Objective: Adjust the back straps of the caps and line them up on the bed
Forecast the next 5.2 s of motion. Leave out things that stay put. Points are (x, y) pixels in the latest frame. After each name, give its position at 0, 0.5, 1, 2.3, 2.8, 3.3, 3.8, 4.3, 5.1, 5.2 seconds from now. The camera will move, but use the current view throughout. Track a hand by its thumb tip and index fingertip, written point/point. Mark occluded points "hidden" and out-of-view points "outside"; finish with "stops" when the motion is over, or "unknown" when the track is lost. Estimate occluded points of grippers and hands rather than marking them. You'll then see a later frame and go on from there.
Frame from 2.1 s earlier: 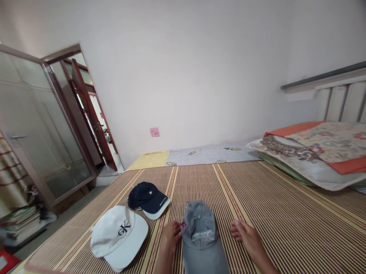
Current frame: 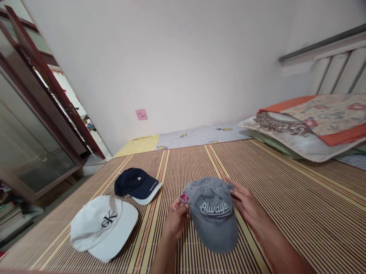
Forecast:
gray baseball cap: (212, 212) (207, 220) (212, 221) (205, 214) (197, 210) (203, 211) (200, 210) (199, 209) (202, 212) (202, 213)
left hand: (192, 204)/(189, 197) (186, 214)/(191, 215) (215, 242)/(210, 228) (195, 206)/(194, 208) (185, 200)/(185, 205) (189, 201)/(189, 205) (188, 198)/(187, 199) (190, 201)/(188, 199) (193, 203)/(191, 201) (194, 204)/(191, 201)
right hand: (227, 189)/(223, 178) (225, 204)/(215, 198) (223, 205)/(218, 202) unknown

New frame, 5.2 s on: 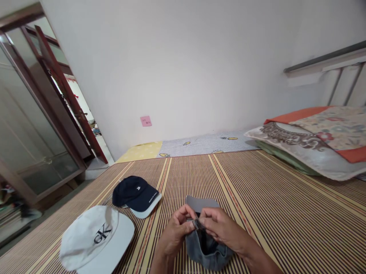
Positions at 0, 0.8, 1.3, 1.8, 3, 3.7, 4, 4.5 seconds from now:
left hand: (196, 224)/(193, 220) (195, 224)/(194, 225) (195, 221)/(195, 221) (197, 223)/(195, 225) (193, 224)/(196, 226) (198, 229)/(199, 235) (198, 225)/(199, 235) (198, 225)/(199, 232)
right hand: (195, 218)/(205, 225) (199, 222)/(207, 231) (201, 221)/(207, 230) (201, 223)/(206, 228) (217, 231)/(214, 231) (212, 226)/(212, 229) (211, 227)/(213, 230) (207, 227)/(211, 232)

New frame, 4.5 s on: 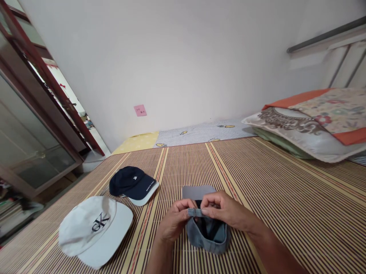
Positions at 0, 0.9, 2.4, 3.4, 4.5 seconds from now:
gray baseball cap: (205, 222) (206, 224) (209, 224) stops
left hand: (193, 211)/(194, 217) (199, 213)/(196, 218) (207, 221)/(207, 217) (205, 215)/(203, 218) (206, 214)/(206, 220)
right hand: (202, 212)/(206, 216) (198, 213)/(202, 214) (202, 205)/(206, 206) (206, 209)/(207, 209) (211, 213)/(208, 213)

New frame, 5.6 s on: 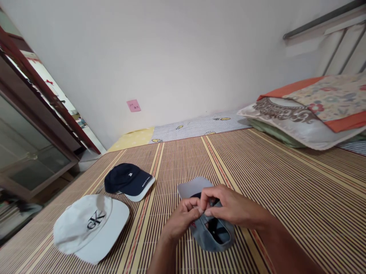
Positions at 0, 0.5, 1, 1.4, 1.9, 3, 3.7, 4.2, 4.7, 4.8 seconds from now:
gray baseball cap: (208, 217) (210, 217) (210, 217) (210, 217) (210, 213) (203, 209) (204, 207) (203, 207) (201, 204) (201, 204)
left hand: (204, 208)/(205, 215) (206, 214)/(207, 215) (205, 212)/(207, 215) (208, 220)/(210, 215) (201, 207)/(201, 210) (199, 198)/(195, 203) stops
right hand: (210, 214)/(205, 214) (212, 214)/(207, 213) (210, 215)/(207, 213) (211, 215)/(208, 214) (204, 195)/(205, 201) (206, 201)/(203, 203) (206, 198)/(203, 201) (202, 200)/(200, 204) (202, 208)/(195, 208) (203, 204)/(199, 206)

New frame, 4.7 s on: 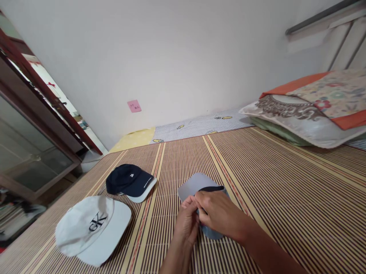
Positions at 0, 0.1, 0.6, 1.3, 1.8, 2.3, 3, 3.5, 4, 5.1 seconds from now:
left hand: (200, 199)/(198, 205) (200, 199)/(198, 204) (195, 197)/(193, 202) (193, 198)/(191, 202) (195, 202)/(195, 202) (202, 216)/(201, 205) (200, 207)/(197, 199) stops
right hand: (205, 209)/(198, 209) (206, 205)/(202, 208) (198, 204)/(205, 209) (199, 209)/(201, 212) (207, 188)/(208, 197) (211, 200)/(216, 204) (206, 203)/(207, 205) (203, 201)/(206, 204) (201, 202)/(204, 206) (200, 200)/(204, 202)

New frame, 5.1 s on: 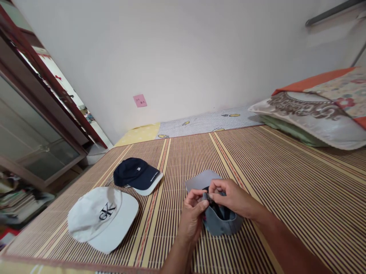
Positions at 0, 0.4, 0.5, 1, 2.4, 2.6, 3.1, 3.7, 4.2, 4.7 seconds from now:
gray baseball cap: (215, 205) (215, 205) (215, 206) (215, 204) (216, 204) (216, 203) (218, 205) (216, 199) (215, 196) (211, 203)
left hand: (209, 202)/(204, 194) (210, 201)/(206, 194) (210, 200)/(206, 193) (209, 198)/(206, 186) (205, 198)/(201, 203) (203, 196)/(197, 202) (208, 201)/(214, 198) (199, 203)/(195, 213) (193, 204)/(191, 210) (173, 190)/(174, 186)
right hand: (210, 195)/(213, 198) (208, 192)/(212, 199) (208, 194)/(211, 198) (211, 198)/(208, 193) (211, 194)/(206, 190) (214, 198)/(206, 191) (222, 194)/(222, 196) (226, 193)/(224, 196) (232, 194)/(236, 197) (249, 189)/(245, 196)

